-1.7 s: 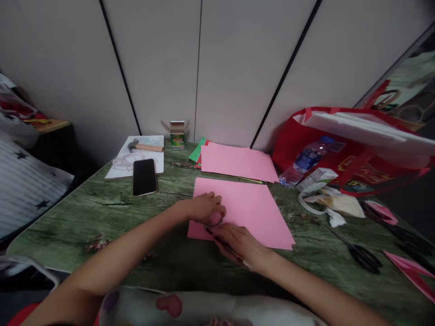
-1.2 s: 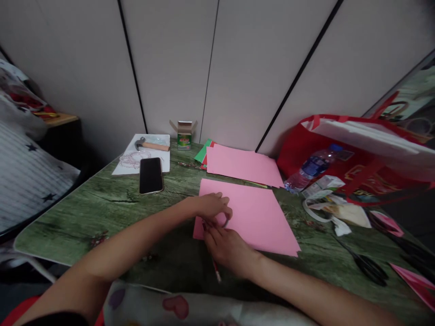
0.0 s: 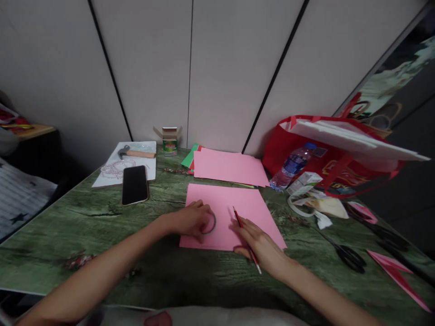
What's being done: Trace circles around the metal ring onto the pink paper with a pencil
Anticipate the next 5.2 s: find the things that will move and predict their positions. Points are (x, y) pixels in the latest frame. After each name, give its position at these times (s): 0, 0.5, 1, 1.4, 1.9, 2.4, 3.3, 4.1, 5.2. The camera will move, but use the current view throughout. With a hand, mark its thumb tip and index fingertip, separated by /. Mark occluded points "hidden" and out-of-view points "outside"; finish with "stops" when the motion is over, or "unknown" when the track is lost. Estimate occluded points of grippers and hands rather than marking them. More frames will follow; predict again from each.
metal ring: (207, 222) (187, 186) (179, 181) (193, 194) (200, 205) (200, 207) (206, 203) (204, 202) (204, 200)
red pencil: (247, 240) (247, 242) (261, 166) (271, 110) (232, 170) (224, 189) (227, 197) (222, 202) (226, 194)
pink paper sheet: (230, 216) (228, 215) (238, 167) (245, 134) (231, 154) (227, 166) stops
stack of pink paper: hidden hidden (226, 214) (226, 214) (226, 214) (225, 214) (230, 222) stops
left hand: (204, 242)/(201, 234) (186, 188)/(188, 191) (178, 187)/(178, 189) (189, 204)/(191, 206) (191, 212)/(194, 217) (190, 215)/(196, 219) (205, 222)/(211, 214) (205, 222)/(210, 214) (205, 218)/(211, 209)

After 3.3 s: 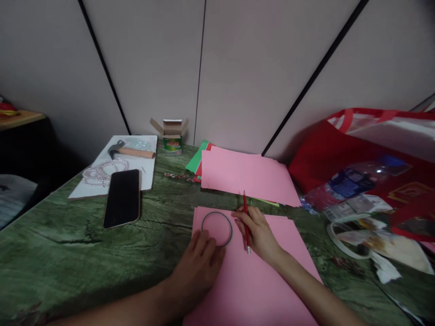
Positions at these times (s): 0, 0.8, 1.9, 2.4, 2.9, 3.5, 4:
red pencil: (246, 223) (240, 233) (246, 223) (255, 197) (241, 193) (198, 198) (196, 199)
left hand: (215, 261)/(223, 248) (214, 261)/(222, 247) (214, 257)/(223, 242) (224, 242)/(231, 228) (220, 244)/(230, 229) (217, 246)/(232, 229) (214, 246)/(231, 230)
right hand: (238, 221)/(232, 215) (230, 229)/(222, 226) (237, 220)/(230, 212) (239, 196)/(234, 194) (229, 194)/(225, 196) (195, 208)/(192, 205) (194, 205)/(193, 204)

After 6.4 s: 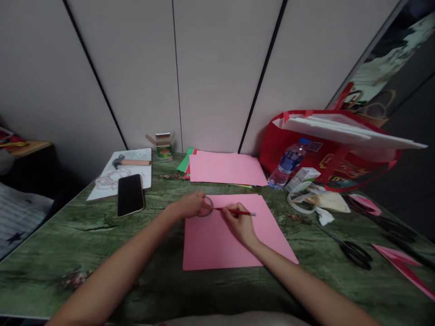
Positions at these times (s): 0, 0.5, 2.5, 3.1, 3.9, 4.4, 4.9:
metal ring: (205, 206) (204, 208) (205, 204) (206, 195) (223, 205) stops
red pencil: (235, 212) (217, 238) (273, 219) (269, 219) (245, 209) stops
left hand: (200, 212)/(209, 211) (199, 213)/(210, 209) (196, 214)/(200, 217) (202, 206)/(204, 208) (223, 224)/(227, 220) (225, 226)/(230, 219) (226, 221)/(230, 216)
right hand: (223, 208)/(228, 212) (205, 233)/(204, 233) (262, 218)/(256, 209) (259, 223)/(256, 208) (234, 217)/(234, 200) (233, 213)/(233, 198) (234, 213)/(233, 199)

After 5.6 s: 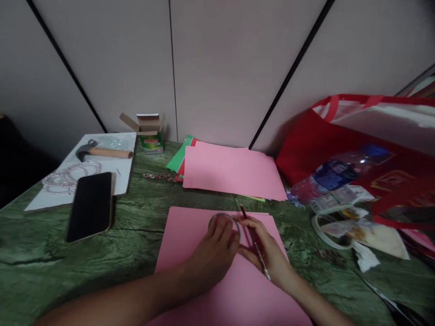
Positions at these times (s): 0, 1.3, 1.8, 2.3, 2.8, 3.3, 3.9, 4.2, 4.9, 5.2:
red pencil: (255, 242) (204, 202) (213, 190) (236, 189) (261, 208) (243, 314) (202, 269) (204, 269) (252, 302) (266, 287)
left hand: (232, 247)/(237, 232) (228, 252)/(239, 232) (229, 251)/(238, 232) (228, 248)/(237, 234) (227, 242)/(235, 237) (220, 243)/(231, 239) (221, 233)/(233, 236) (221, 234)/(232, 235) (220, 239)/(233, 239) (224, 237)/(232, 238)
right hand: (238, 247)/(238, 225) (200, 207)/(204, 218) (208, 194)/(210, 204) (227, 189)/(227, 198) (255, 206)/(249, 211) (234, 299)/(219, 289) (210, 263)/(200, 247) (211, 264)/(200, 250) (250, 292)/(231, 279) (255, 278)/(244, 268)

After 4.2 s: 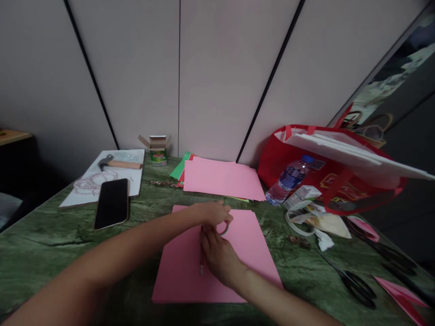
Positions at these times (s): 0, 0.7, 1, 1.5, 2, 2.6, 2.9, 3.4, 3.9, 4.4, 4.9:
metal ring: (218, 224) (218, 224) (218, 223) (219, 224) (219, 222) (213, 212) (225, 212) (238, 223) stops
red pencil: (202, 249) (238, 267) (246, 253) (250, 220) (269, 227) (258, 235) (257, 234) (265, 231) (269, 207) (239, 190) (240, 186)
left hand: (215, 224)/(224, 225) (215, 227)/(224, 227) (217, 225)/(224, 227) (221, 224)/(222, 227) (218, 229)/(218, 233) (205, 216)/(208, 218) (219, 224)/(222, 226) (235, 236)/(236, 236) (242, 238)/(248, 231) stops
right hand: (207, 244)/(199, 235) (236, 260)/(222, 252) (239, 247)/(232, 242) (241, 219)/(234, 219) (262, 225)/(256, 217) (251, 237)/(248, 222) (252, 237)/(247, 220) (259, 231)/(254, 219) (261, 207)/(256, 204) (235, 191)/(232, 198) (236, 185)/(233, 192)

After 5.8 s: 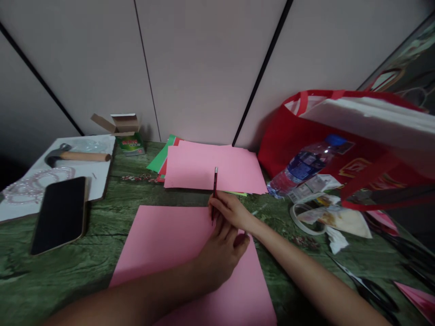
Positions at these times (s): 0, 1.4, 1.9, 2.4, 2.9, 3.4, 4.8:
red pencil: (215, 193) (260, 196) (279, 282) (227, 275) (239, 290) (275, 306) (284, 236)
left hand: (239, 251)/(251, 236) (238, 243)/(240, 238) (226, 232)/(241, 240) (228, 237)/(239, 242) (224, 233)/(242, 238) (229, 229)/(242, 238) (230, 230)/(237, 237)
right hand: (210, 198)/(211, 210) (253, 197)/(249, 204) (264, 273)/(254, 267) (223, 263)/(217, 261) (232, 275)/(223, 272) (260, 289)/(250, 285) (273, 230)/(267, 231)

